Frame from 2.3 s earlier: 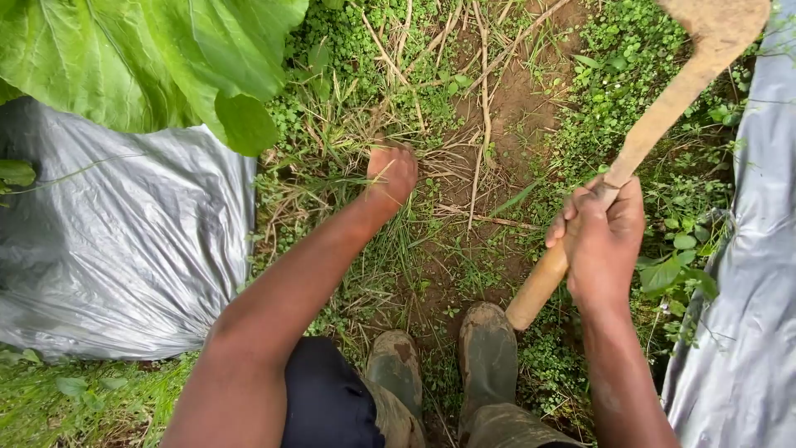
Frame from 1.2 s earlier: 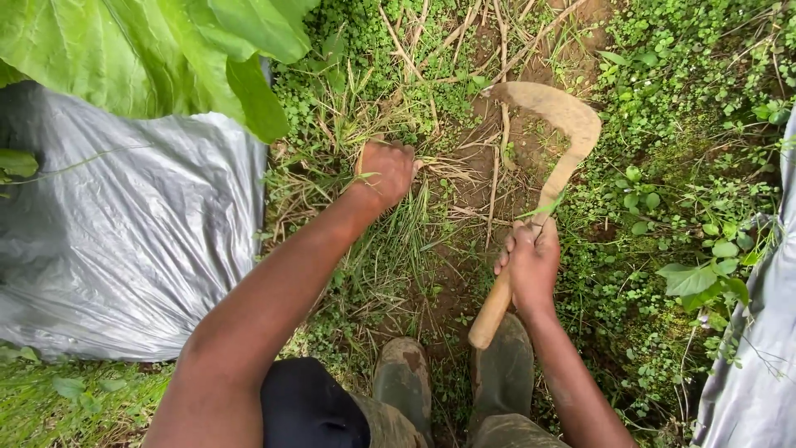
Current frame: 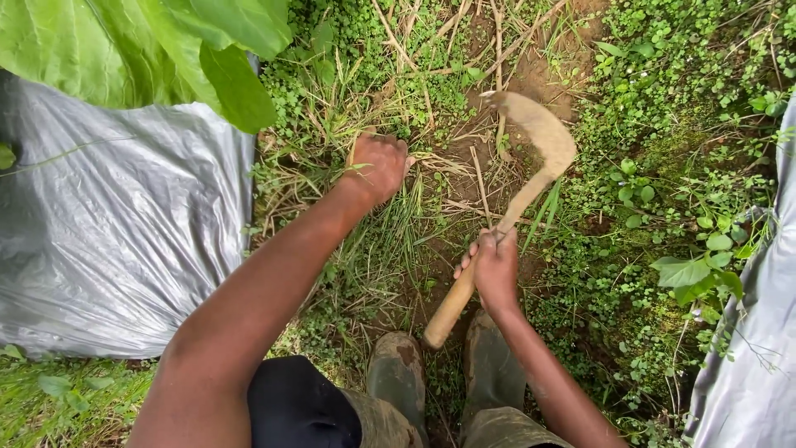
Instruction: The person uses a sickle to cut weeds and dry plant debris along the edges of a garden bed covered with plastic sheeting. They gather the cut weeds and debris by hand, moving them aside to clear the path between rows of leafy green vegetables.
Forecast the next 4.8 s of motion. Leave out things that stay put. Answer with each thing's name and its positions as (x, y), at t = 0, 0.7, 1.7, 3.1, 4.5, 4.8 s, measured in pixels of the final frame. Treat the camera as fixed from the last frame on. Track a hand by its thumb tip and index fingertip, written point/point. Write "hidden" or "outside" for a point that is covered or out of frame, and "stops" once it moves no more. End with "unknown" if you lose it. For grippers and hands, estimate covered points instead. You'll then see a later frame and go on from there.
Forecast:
sickle with wooden handle: (516, 209) (490, 218) (488, 224) (508, 243) (644, 198) (649, 197)
bunch of grassy weeds: (381, 167) (381, 172) (377, 195) (405, 192) (447, 160) (432, 196)
left hand: (406, 165)/(400, 149) (406, 171)/(399, 159) (408, 197)/(394, 194) (442, 202)/(399, 189) (481, 161)/(465, 133) (456, 209)/(454, 170)
right hand: (485, 233)/(483, 228) (482, 241)/(476, 240) (478, 244)/(472, 244) (508, 278)/(497, 269) (601, 228)/(599, 227) (605, 228)/(604, 224)

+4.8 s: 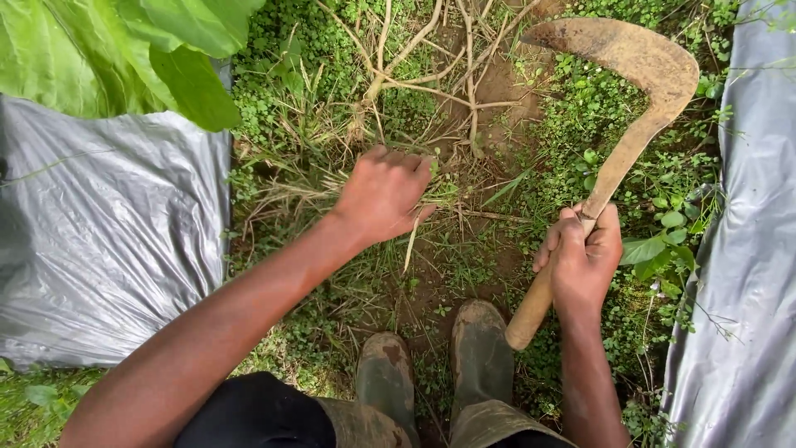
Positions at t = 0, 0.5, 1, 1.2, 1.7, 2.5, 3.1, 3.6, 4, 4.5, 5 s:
sickle with wooden handle: (607, 182) (601, 181) (639, 173) (676, 184) (647, 173) (619, 176) (622, 175) (613, 177) (508, 207) (512, 203) (481, 209)
bunch of grassy weeds: (404, 193) (445, 256) (491, 104) (545, 77) (481, 133) stops
left hand: (429, 205)/(425, 169) (458, 271)/(458, 252) (513, 114)/(466, 71) (532, 102)/(543, 11) (425, 252)/(437, 206) (359, 191)/(374, 185) (339, 156)/(371, 154) (355, 159)/(372, 164) (360, 162)/(355, 172) (356, 161)/(349, 176) (356, 175)/(338, 189)
right hand: (570, 214)/(568, 211) (568, 208)/(567, 209) (589, 212)/(590, 215) (613, 219)/(619, 217) (592, 214)/(598, 211) (575, 213)/(573, 207) (574, 214)/(577, 217) (569, 213)/(571, 219) (486, 236)/(483, 237) (480, 226)/(480, 216) (452, 243)/(453, 227)

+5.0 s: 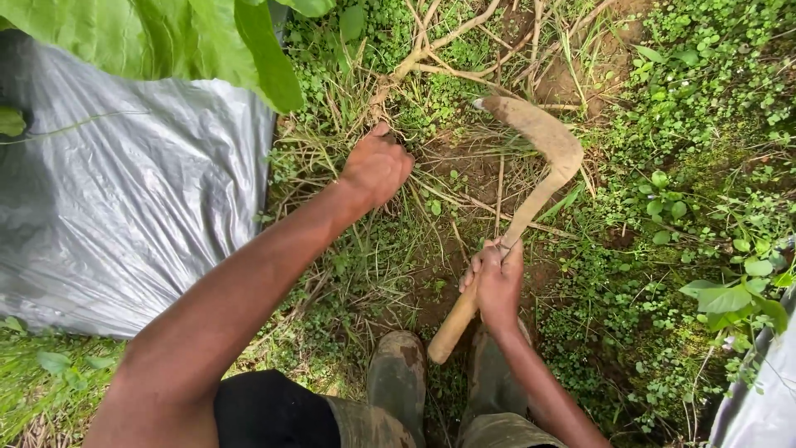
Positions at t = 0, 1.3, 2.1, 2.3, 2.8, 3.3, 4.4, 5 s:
sickle with wooden handle: (522, 218) (679, 218) (725, 170) outside hidden hidden outside outside
bunch of grassy weeds: (529, 127) (529, 127) (500, 151) (524, 164) outside outside outside hidden
left hand: (391, 163)/(371, 175) (508, 196)/(536, 145) (507, 167)/(559, 152) unknown
right hand: (486, 249)/(489, 232) (627, 239)/(630, 242) (676, 195)/(682, 189) (767, 261)/(769, 249) unknown

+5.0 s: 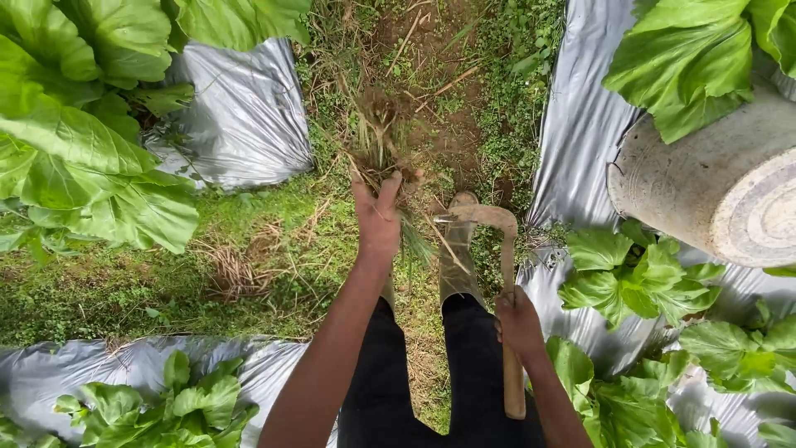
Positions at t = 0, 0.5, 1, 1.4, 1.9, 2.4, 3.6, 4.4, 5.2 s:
sickle with wooden handle: (507, 276) (556, 136) (471, 160) (461, 222) (465, 214) (462, 241) (532, 236) (496, 225) (523, 227)
bunch of grassy weeds: (379, 162) (397, 175) (394, 191) (395, 213) (399, 221) (406, 247) (386, 176) (448, 234) (480, 204)
left hand: (396, 181)/(358, 171) (366, 148)/(377, 140) (369, 164)/(374, 147) (374, 182)/(381, 189) (368, 197)/(383, 199) (373, 213)/(394, 225) (398, 175)/(389, 195) (468, 243)/(442, 223) (490, 249)/(457, 198)
right hand: (501, 300)/(506, 291) (518, 182)/(521, 174) (452, 197)/(465, 189) (442, 234)/(449, 224) (460, 246)/(468, 220) (446, 262)/(461, 234) (520, 243)/(526, 254) (474, 250)/(482, 228) (503, 248)/(506, 241)

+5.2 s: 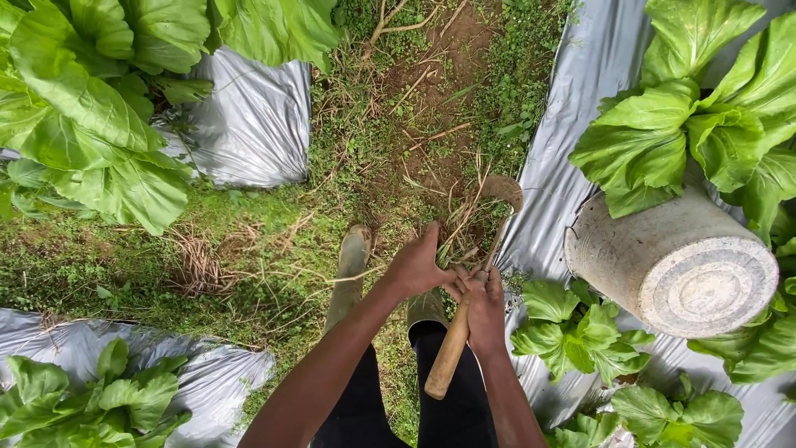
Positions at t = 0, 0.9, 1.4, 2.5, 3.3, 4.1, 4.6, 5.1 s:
sickle with wooden handle: (488, 261) (520, 306) (519, 249) (639, 23) outside outside outside outside
bunch of grassy weeds: (454, 236) (412, 147) (407, 39) outside outside stops
dry branched plant stalk with root: (379, 30) (379, 30) (379, 30) (379, 30) (379, 30) (416, 62) outside outside
left hand: (456, 276)/(435, 227) (417, 189)/(392, 140) (432, 39)/(388, 6) outside outside outside/(442, 10) outside outside
right hand: (468, 277)/(472, 272) (513, 324)/(511, 322) (508, 265)/(504, 268) (633, 33)/(622, 42) outside outside outside outside

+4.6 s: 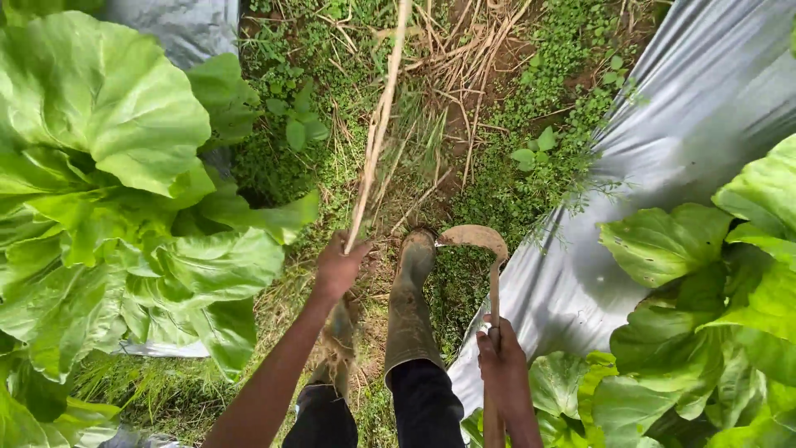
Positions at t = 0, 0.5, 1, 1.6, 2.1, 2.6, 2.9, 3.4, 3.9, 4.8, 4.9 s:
sickle with wooden handle: (495, 311) (517, 246) (503, 114) (478, 110) (476, 104) (493, 99) (514, 118) (509, 137) (551, 182) (462, 101) (453, 24)
bunch of grassy weeds: (420, 143) (420, 143) (459, 57) (481, 33) (483, 28) (497, 44) (516, 61) (517, 73) (548, 71) outside outside
dry branched plant stalk with root: (363, 199) (400, 92) (419, 101) (450, 92) (450, 84) (458, 93) (474, 105) (462, 126) (469, 146) (408, 59) (400, 25)
left hand: (369, 245)/(362, 247) (425, 126)/(371, 97) (428, 48)/(373, 22) (462, 38)/(413, 20) (464, 27)/(415, 17) (477, 42)/(422, 14) (499, 61)/(445, 32) (499, 67)/(455, 42) (523, 76)/(460, 55) outside outside
right hand: (483, 337)/(479, 323) (498, 264)/(501, 251) (484, 126)/(496, 113) (459, 126)/(465, 116) (460, 117)/(466, 105) (472, 121)/(481, 108) (493, 132)/(501, 125) (485, 156)/(491, 145) (515, 207)/(526, 202) (399, 161)/(407, 132) (382, 80)/(391, 48)

